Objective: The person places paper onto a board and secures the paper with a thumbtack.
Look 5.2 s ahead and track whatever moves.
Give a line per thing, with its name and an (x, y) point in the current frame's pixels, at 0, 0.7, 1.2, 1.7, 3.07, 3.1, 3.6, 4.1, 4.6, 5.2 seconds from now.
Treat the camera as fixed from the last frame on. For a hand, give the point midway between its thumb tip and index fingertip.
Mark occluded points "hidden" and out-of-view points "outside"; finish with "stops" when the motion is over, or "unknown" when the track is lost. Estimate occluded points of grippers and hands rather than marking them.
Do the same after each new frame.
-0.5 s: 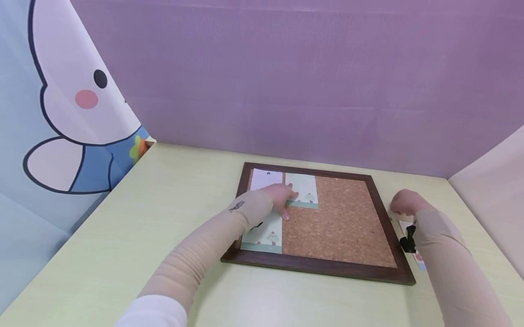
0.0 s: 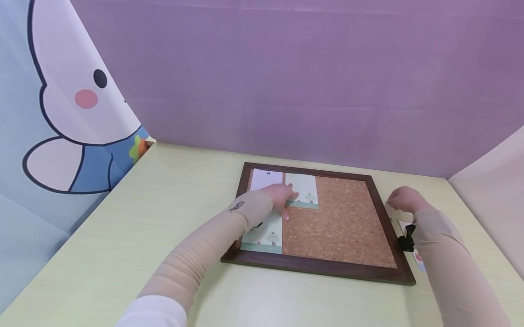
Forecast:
small dark thumbtack: hidden (388, 197) (385, 195) (378, 188) (345, 181) (344, 181) (330, 180) (318, 180) (311, 178) (306, 177)

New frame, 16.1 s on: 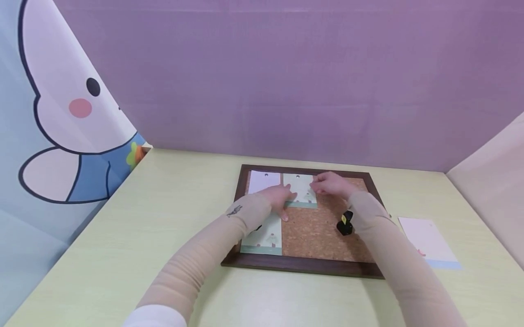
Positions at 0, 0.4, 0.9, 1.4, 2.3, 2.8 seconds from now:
right hand: (310, 187) (313, 192) (317, 198) (322, 205) (338, 216) (358, 208)

